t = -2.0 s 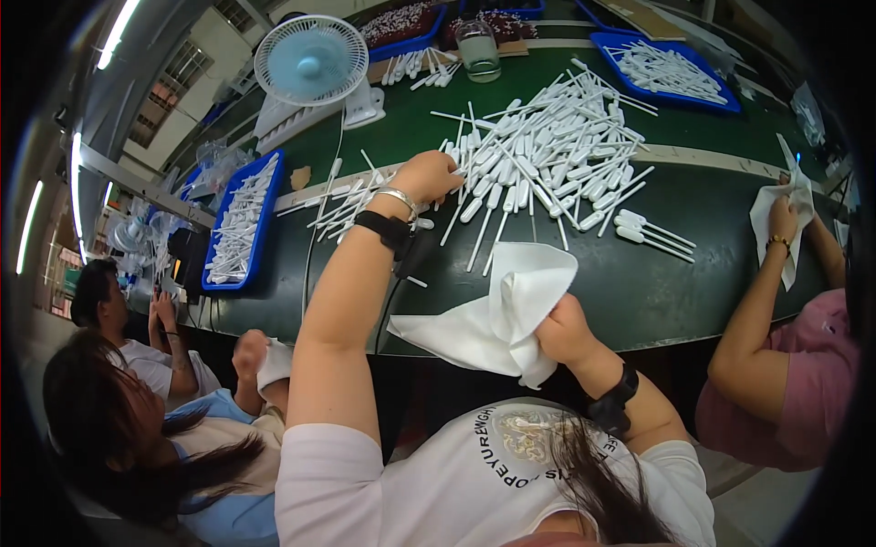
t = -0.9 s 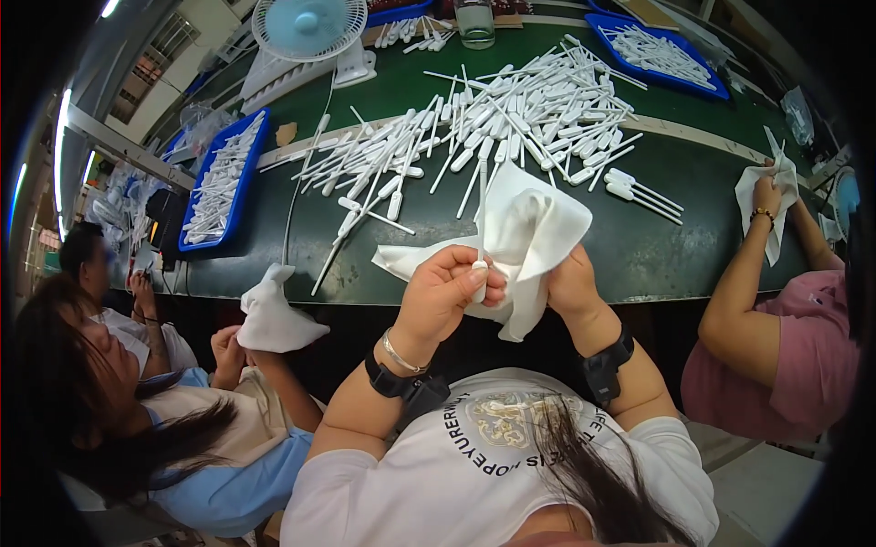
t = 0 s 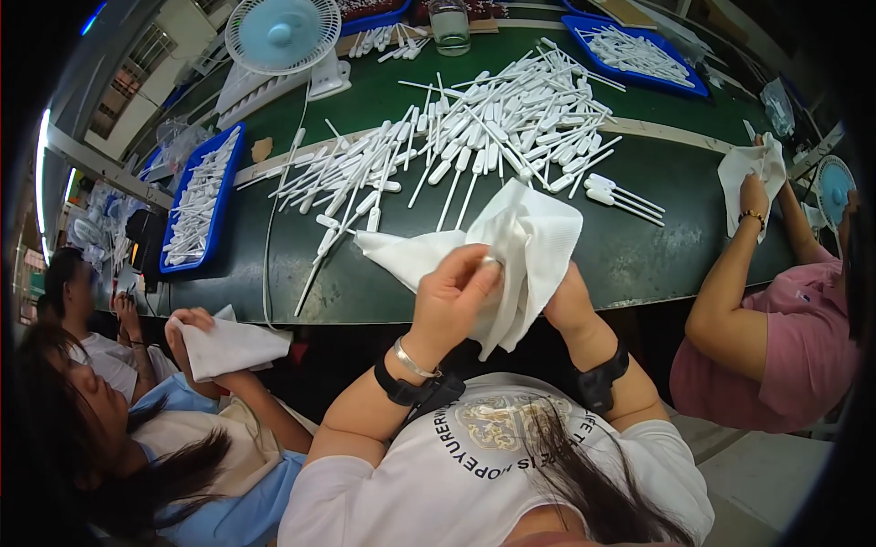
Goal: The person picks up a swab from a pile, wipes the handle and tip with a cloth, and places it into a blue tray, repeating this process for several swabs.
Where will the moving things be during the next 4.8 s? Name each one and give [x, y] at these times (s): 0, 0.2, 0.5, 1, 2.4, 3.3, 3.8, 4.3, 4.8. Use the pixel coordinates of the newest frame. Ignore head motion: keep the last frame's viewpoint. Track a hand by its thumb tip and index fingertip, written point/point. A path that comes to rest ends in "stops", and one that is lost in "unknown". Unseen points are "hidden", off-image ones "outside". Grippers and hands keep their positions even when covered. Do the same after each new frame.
white cloth: [509, 260] [507, 257] [501, 257] [493, 269] [526, 253] [505, 260] [503, 274] [489, 272] [488, 272]
white swab with handle: [502, 238] [509, 237] [521, 247] [515, 262] [501, 261] [492, 197] [427, 218] [455, 230] [451, 232]
left hand: [490, 268]/[489, 258] [501, 283]/[496, 272] [496, 288]/[492, 275] [475, 273]/[483, 286] [473, 284]/[474, 269] [471, 239]/[469, 198] [405, 197]/[422, 202] [448, 214]/[450, 223] [447, 217]/[449, 230]
right hand: [537, 256]/[518, 235] [521, 276]/[509, 255] [520, 263]/[513, 240] [500, 291]/[488, 261] [554, 220]/[556, 194] [496, 247]/[489, 221] [499, 278]/[488, 251] [477, 267]/[461, 245] [482, 266]/[468, 254]

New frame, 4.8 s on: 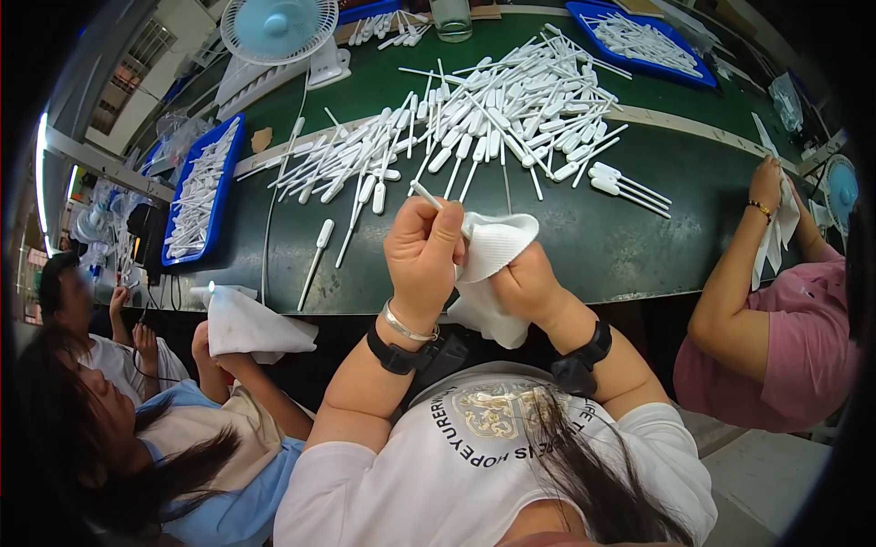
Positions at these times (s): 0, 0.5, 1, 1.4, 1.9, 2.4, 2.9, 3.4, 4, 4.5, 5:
white cloth: [490, 263] [505, 258] [500, 270] [502, 270] [503, 261] [497, 260] [500, 266] [513, 251] [514, 251] [557, 158] [531, 233]
white swab with handle: [452, 222] [460, 205] [404, 142] [243, 120] [229, 133] hidden hidden hidden hidden hidden hidden
white swab with handle: [474, 171] [474, 171] [474, 171] [474, 171] [474, 171] [474, 171] [462, 175] [449, 180] [529, 236] [394, 198] [478, 204]
left hand: [448, 206]/[450, 219] [468, 218]/[464, 214] [419, 161]/[424, 161] [258, 106]/[263, 107] [218, 128]/[222, 127] [439, 130]/[439, 130] [484, 153]/[481, 143] [415, 149]/[411, 138] [492, 273]/[492, 266] [404, 253]/[424, 250] [465, 241]/[477, 234]
right hand: [485, 256]/[470, 244] [506, 247]/[495, 230] [506, 249]/[493, 231] [508, 278]/[494, 252] [503, 279]/[492, 256] [491, 273]/[477, 243] [489, 271]/[476, 249] [512, 242]/[503, 217] [509, 251]/[506, 228] [629, 148]/[585, 105] [552, 260]/[548, 217]

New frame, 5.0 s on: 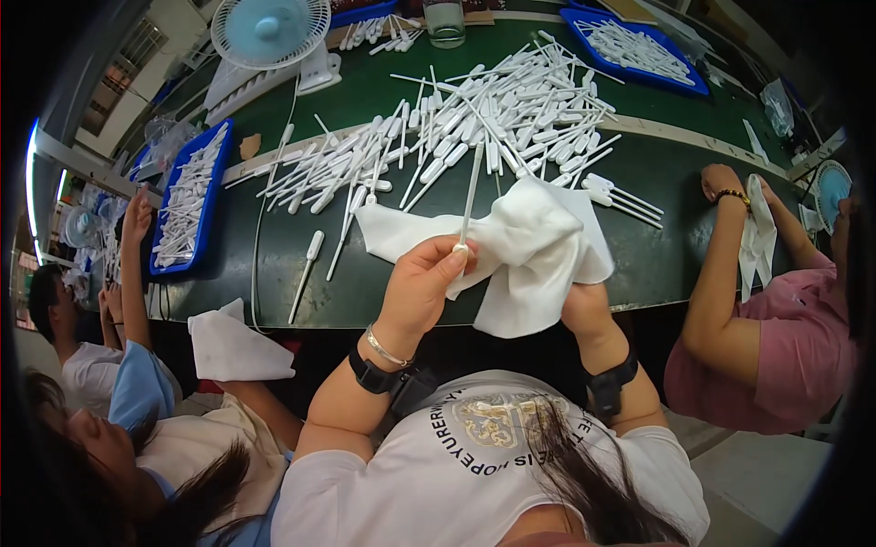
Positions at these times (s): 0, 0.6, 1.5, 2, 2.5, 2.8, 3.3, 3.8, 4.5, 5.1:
white cloth: [523, 246] [527, 260] [495, 251] [504, 258] [524, 256] [514, 261] [545, 250] [505, 266] [489, 270] [485, 266]
white swab with handle: [468, 216] [517, 230] [521, 241] [520, 248] [523, 249] [528, 254] [511, 276] [493, 241] [456, 241] [423, 228]
left hand: [457, 255]/[469, 249] [477, 266]/[475, 252] [494, 281]/[489, 270] [487, 290]/[484, 275] [483, 284]/[492, 282] [494, 295]/[496, 286] [468, 303]/[474, 302] [451, 275]/[465, 276] [464, 238]/[467, 235] [442, 233]/[452, 239]
right hand: [544, 273]/[539, 229] [501, 276]/[490, 237] [505, 275]/[505, 236] [512, 258]/[513, 230] [531, 259]/[532, 225] [528, 261]/[531, 228] [563, 244]/[571, 213] [491, 282]/[476, 252] [475, 280]/[461, 259] [490, 264]/[479, 242]

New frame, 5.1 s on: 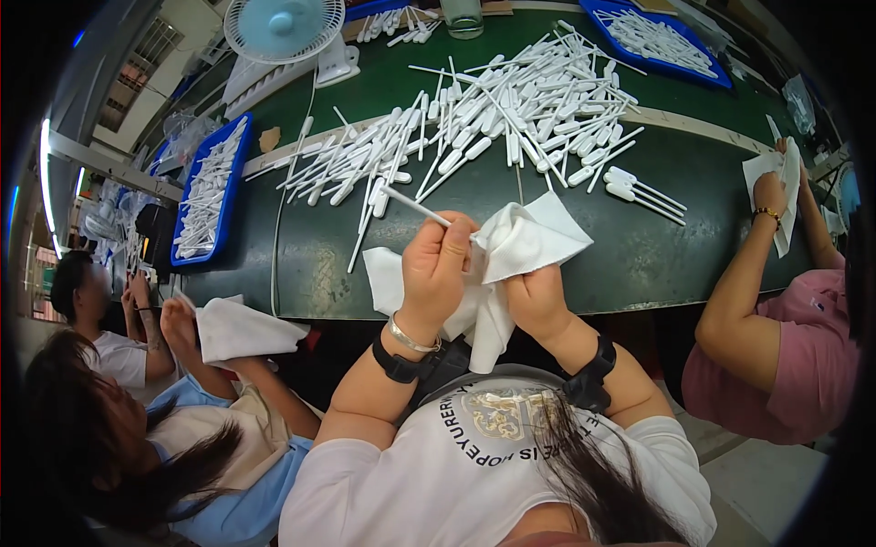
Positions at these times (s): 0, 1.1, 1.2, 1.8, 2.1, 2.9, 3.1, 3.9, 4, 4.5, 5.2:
white cloth: [504, 260] [498, 241] [484, 243] [492, 295] [540, 240] [513, 273] [502, 273] [520, 272] [523, 271] stops
white swab with handle: [441, 220] [465, 257] [502, 285] [501, 238] [377, 143] [231, 138] hidden hidden hidden hidden hidden
white swab with handle: [454, 168] [454, 168] [454, 168] hidden hidden hidden hidden hidden [460, 137] [526, 248] [534, 263]
left hand: [460, 225]/[471, 232] [491, 256]/[492, 251] [510, 263]/[506, 257] [509, 249]/[514, 230] [382, 155]/[405, 156] [240, 129]/[240, 129] [233, 112]/[233, 111] [474, 149]/[469, 136] [463, 142]/[465, 116] [511, 289]/[508, 274] [507, 297]/[507, 286]
right hand: [510, 258]/[498, 235] [513, 233]/[496, 228] [512, 232]/[496, 233] [529, 224]/[507, 208] [594, 226]/[577, 191] [554, 247]/[541, 230] [546, 244]/[542, 220] [530, 295]/[534, 243] [529, 291]/[530, 241] [531, 298]/[527, 260] [530, 294]/[526, 266]

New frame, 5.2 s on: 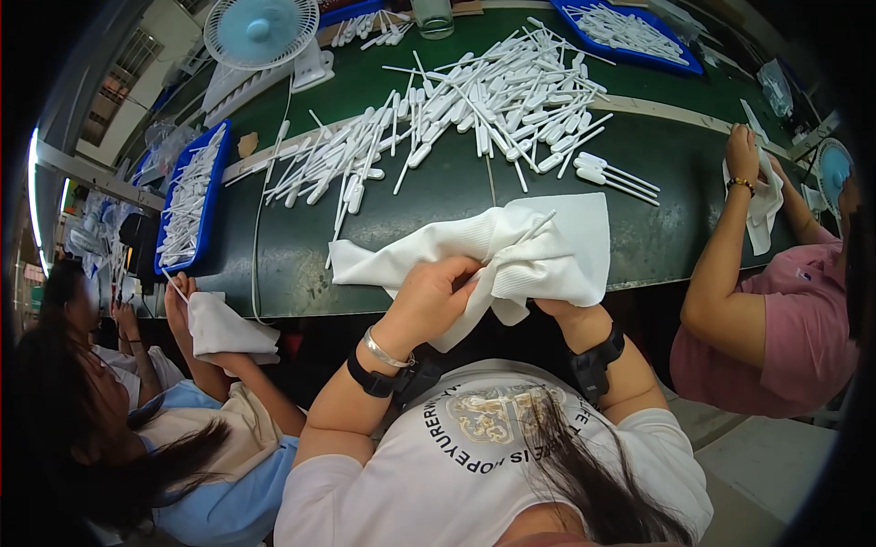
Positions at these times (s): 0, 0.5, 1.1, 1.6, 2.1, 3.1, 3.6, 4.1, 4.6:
white cloth: [500, 257] [495, 247] [493, 252] [492, 256] [534, 228] [510, 265] [507, 263] [498, 263] [504, 257]
white swab with handle: [506, 249] [480, 219] [510, 235] [518, 242] [487, 237] [465, 220] [415, 213] [432, 224] [426, 210]
left hand: [481, 283]/[481, 273] [472, 270]/[475, 269] [488, 278]/[484, 266] [489, 289]/[486, 277] [462, 280]/[469, 283] [467, 232]/[474, 236] [388, 193]/[408, 205] [416, 205]/[426, 215] [453, 224]/[463, 215]
right hand: [503, 278]/[496, 250] [493, 273]/[480, 244] [504, 269]/[494, 224] [497, 262]/[499, 219] [576, 218]/[571, 184] [495, 267]/[488, 230] [490, 277]/[483, 238] [475, 289]/[473, 237] [492, 267]/[496, 216]

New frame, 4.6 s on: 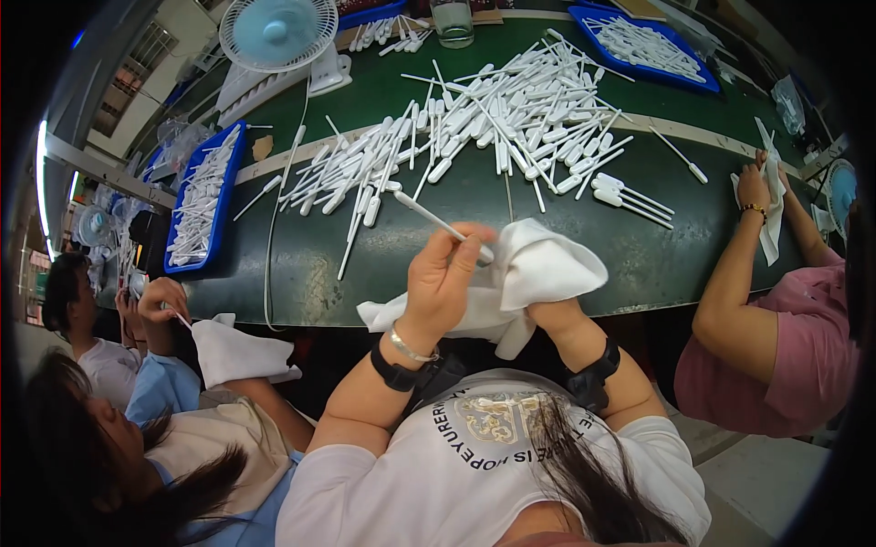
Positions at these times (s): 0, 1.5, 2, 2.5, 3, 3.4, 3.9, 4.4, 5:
white cloth: [520, 276] [538, 283] [527, 273] [530, 275] [536, 266] [534, 271] [523, 269] [503, 234] [500, 261]
white swab with handle: [446, 228] [228, 146] hidden hidden hidden hidden hidden hidden hidden
white swab with handle: hidden hidden hidden hidden [491, 229] [529, 242] [474, 233] [434, 222] [507, 241]
left hand: [473, 244]/[483, 236] [227, 139]/[229, 141] [315, 109]/[318, 106] [446, 168]/[436, 165] [454, 255]/[476, 261] [493, 273]/[504, 271] [464, 269]/[467, 275] [429, 263]/[439, 267] [496, 288]/[499, 284]
right hand: [507, 286]/[514, 235] [555, 253]/[559, 226] [554, 254]/[549, 226] [531, 275]/[532, 237] [540, 252]/[543, 219] [528, 263]/[524, 232] [505, 271]/[495, 247] [555, 229]/[536, 197] [506, 300]/[497, 267]

